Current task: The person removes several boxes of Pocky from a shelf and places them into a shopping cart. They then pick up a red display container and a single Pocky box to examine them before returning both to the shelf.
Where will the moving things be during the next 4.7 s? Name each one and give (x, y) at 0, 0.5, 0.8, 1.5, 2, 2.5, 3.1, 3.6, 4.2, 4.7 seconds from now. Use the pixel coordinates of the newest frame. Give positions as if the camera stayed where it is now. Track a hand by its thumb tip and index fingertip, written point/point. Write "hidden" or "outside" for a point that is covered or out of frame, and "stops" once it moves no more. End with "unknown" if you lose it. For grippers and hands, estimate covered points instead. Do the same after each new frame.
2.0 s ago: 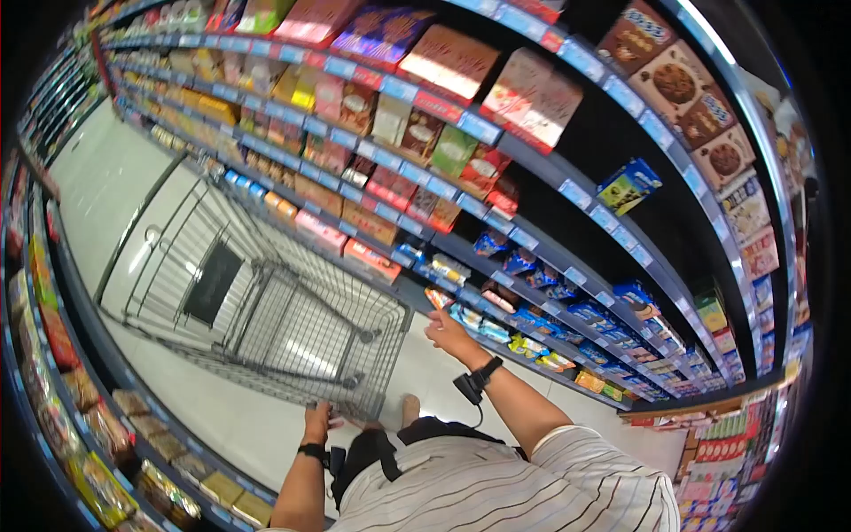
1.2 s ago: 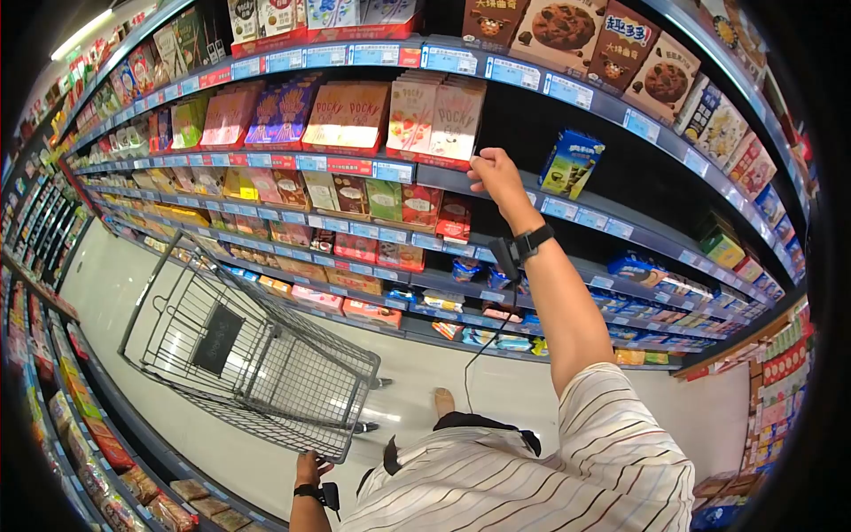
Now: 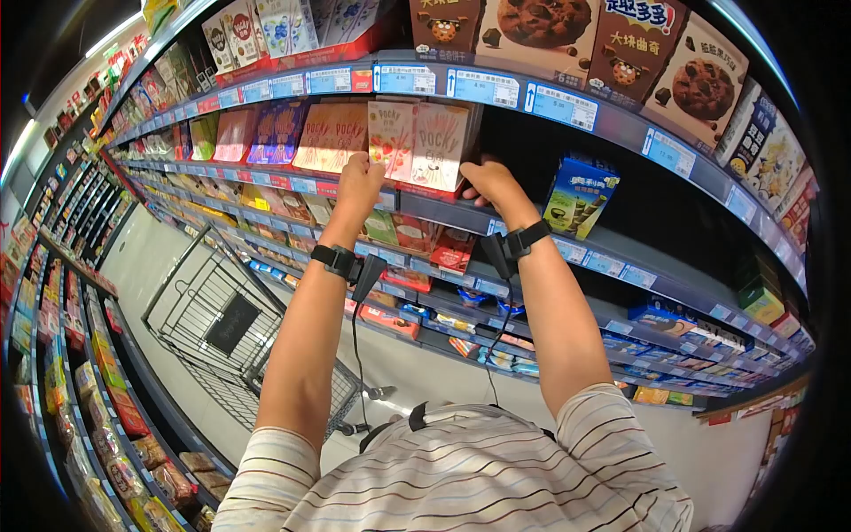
red Pocky display tray: (423, 189) (423, 182) (433, 186) (434, 180) (432, 204) (437, 256) (397, 278) (290, 279) (254, 301) (259, 336)
white and pink Pocky boxes: (419, 144) (426, 137) (433, 140) (431, 136) (425, 149) (428, 187) (329, 289) (239, 319) (202, 336) (233, 372)
left hand: (380, 164)/(370, 156) (379, 145)/(381, 151) (386, 150)/(383, 154) (389, 148)/(380, 158) (393, 163)/(390, 164) (390, 216)/(374, 197) (330, 339)/(312, 325) (239, 375)/(222, 364) (196, 383)/(201, 382) (216, 406)/(224, 397)
right hand: (464, 168)/(468, 179) (480, 149)/(471, 159) (483, 147)/(472, 159) (488, 149)/(472, 161) (484, 164)/(464, 177) (493, 209)/(477, 200) (399, 293)/(389, 271) (301, 303)/(274, 282) (252, 345)/(240, 300) (267, 358)/(257, 334)

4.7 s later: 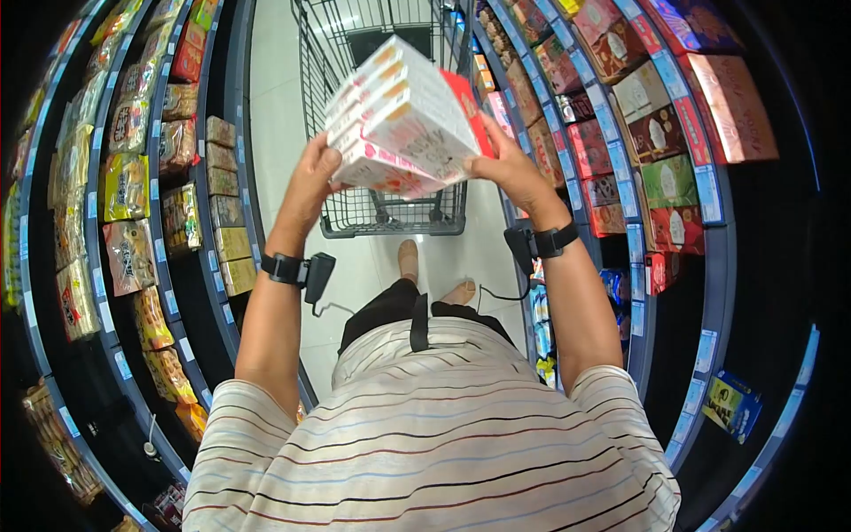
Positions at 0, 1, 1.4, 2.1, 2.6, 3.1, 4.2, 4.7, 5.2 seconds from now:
red Pocky display tray: (465, 113) (403, 168) (399, 158) (410, 149) (428, 167) (424, 191) (449, 233) stops
white and pink Pocky boxes: (396, 122) (380, 179) (386, 173) (387, 185) (391, 190) (380, 192) (392, 171) (464, 222) (464, 222)
left hand: (332, 149)/(342, 133) (360, 188)/(354, 188) (386, 199)/(379, 159) (361, 213)/(361, 178) (367, 223)/(367, 200) (371, 215)/(366, 190) (408, 206)/(403, 191) (646, 111)/(635, 101) (734, 116)/(701, 103)
right hand: (469, 162)/(470, 113) (414, 185)/(416, 162) (410, 185)/(405, 157) (423, 159)/(418, 144) (440, 157)/(439, 148) (461, 193)/(464, 186) (496, 192)/(494, 202) (763, 213)/(757, 200) (754, 165)/(759, 172)

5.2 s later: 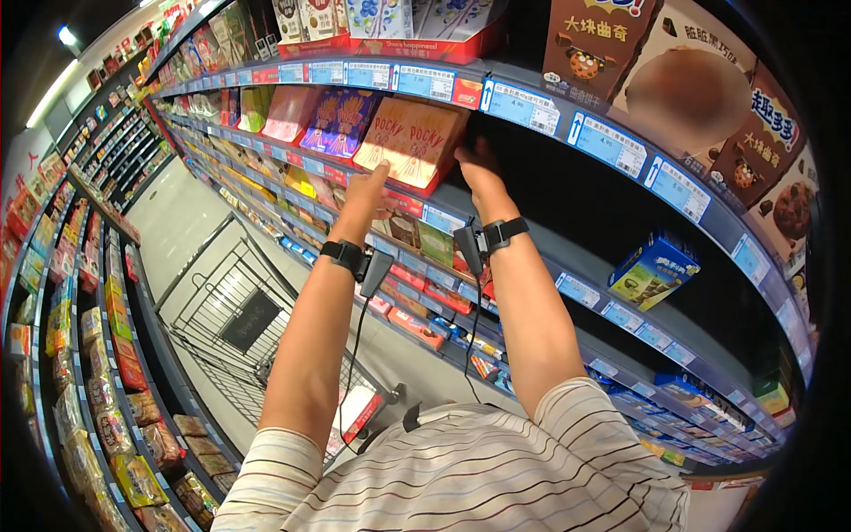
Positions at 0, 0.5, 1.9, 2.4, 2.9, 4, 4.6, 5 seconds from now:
red Pocky display tray: (415, 186) (417, 186) (425, 170) (437, 207) (358, 300) (290, 368) (288, 348) (289, 359)
yellow Pocky boxes: (410, 141) (406, 143) (404, 137) (398, 165) (309, 282) (290, 341) (294, 335) (294, 330)
left hand: (387, 162)/(383, 178) (392, 167)/(388, 181) (398, 171)/(405, 181) (387, 227)/(367, 214) (288, 303)/(306, 291) (291, 358)/(297, 363) (292, 351)/(288, 355) (283, 355)/(277, 359)
right hand: (456, 147)/(477, 136) (456, 132)/(457, 136) (442, 124)/(450, 125) (458, 177)/(464, 158) (357, 290)/(363, 262) (369, 368)/(379, 359) (376, 367)/(384, 359) (382, 372)/(388, 366)

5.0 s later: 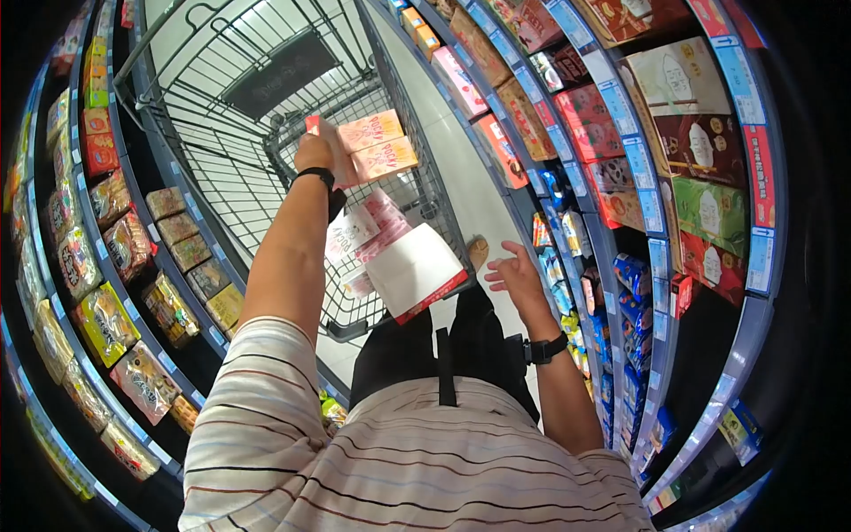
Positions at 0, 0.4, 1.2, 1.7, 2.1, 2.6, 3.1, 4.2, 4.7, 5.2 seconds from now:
red Pocky display tray: (330, 149) (302, 148) (368, 159) stops
tray of purple Pocky boxes: hidden hidden hidden hidden hidden hidden hidden hidden (269, 87) (277, 154)
left hand: (322, 142)/(309, 144) (284, 144)/(272, 142) (334, 156)/(333, 158) (560, 4)/(515, 2) unknown
right hand: (498, 265)/(502, 249) (499, 267)/(501, 251) (499, 275)/(497, 260) (663, 302)/(652, 272) (708, 353)/(701, 327) (707, 331)/(696, 308) (698, 317)/(686, 296) (650, 305)/(635, 288) (561, 293)/(544, 282) (493, 276)/(482, 274)

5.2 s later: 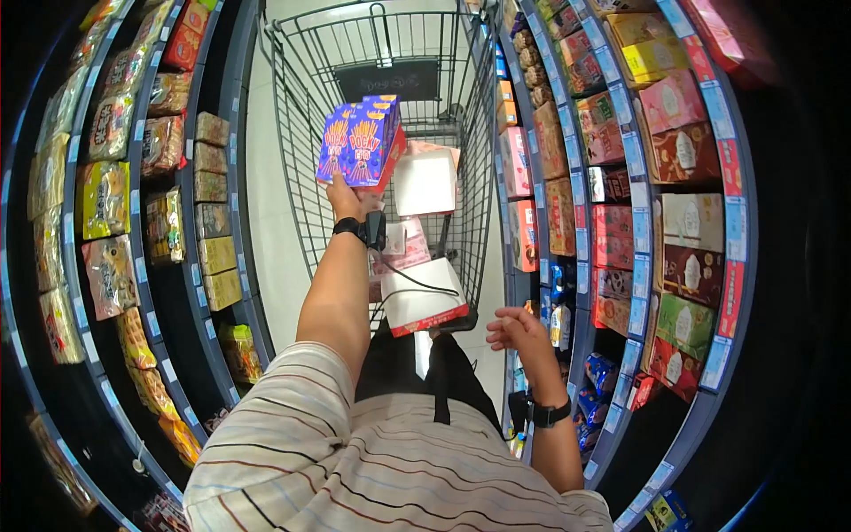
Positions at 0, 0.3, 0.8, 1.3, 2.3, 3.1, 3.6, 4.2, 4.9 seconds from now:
yellow Pocky boxes: (432, 148) (432, 148) (432, 148) (432, 148) (432, 148) (432, 148) (432, 148) (432, 148) (477, 149)
tray of purple Pocky boxes: (362, 144) (362, 150) (364, 149) (382, 145) stops
left hand: (337, 170)/(347, 169) (344, 161)/(353, 170) (353, 160)/(360, 168) (397, 227)/(409, 229) (314, 326)/(307, 316) (364, 315)/(362, 303) (389, 313)/(380, 315) (397, 183)/(389, 191) (475, 140)/(460, 135)
right hand: (508, 318)/(497, 315) (493, 315)/(486, 314) (486, 315)/(479, 311) (494, 343)/(489, 334) (459, 356)/(468, 329) (477, 336)/(487, 318) (487, 326)/(514, 304) (506, 320)/(527, 306) (507, 315)/(494, 313)

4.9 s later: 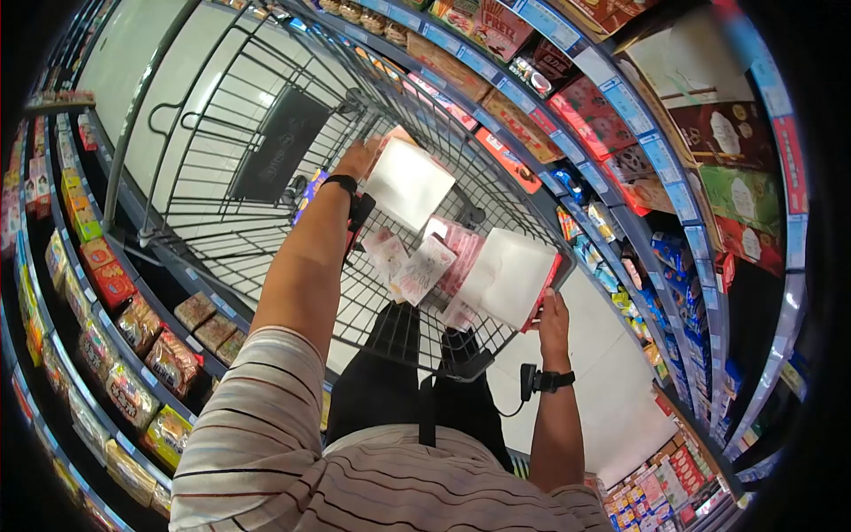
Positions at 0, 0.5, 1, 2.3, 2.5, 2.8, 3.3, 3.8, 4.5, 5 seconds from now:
yellow Pocky boxes: (391, 141) (392, 157) (396, 164) (402, 171) (402, 171) (402, 171) hidden hidden hidden hidden
tray of purple Pocky boxes: (316, 197) (316, 197) (316, 197) (342, 236) (344, 235) (339, 233) (329, 282) stops
left hand: (380, 140)/(365, 142) (412, 146)/(405, 167) (391, 144)/(382, 158) (356, 193)/(336, 180) (355, 197)/(338, 184) (343, 174)/(334, 169) unknown
right hand: (549, 289)/(536, 291) (551, 290)/(537, 293) (550, 294)/(535, 297) (549, 296)/(535, 298) (549, 298)/(535, 299) (549, 298)/(536, 299) (571, 320)/(562, 317) (606, 348)/(592, 340) (564, 342)/(552, 336) (552, 343)/(542, 335)

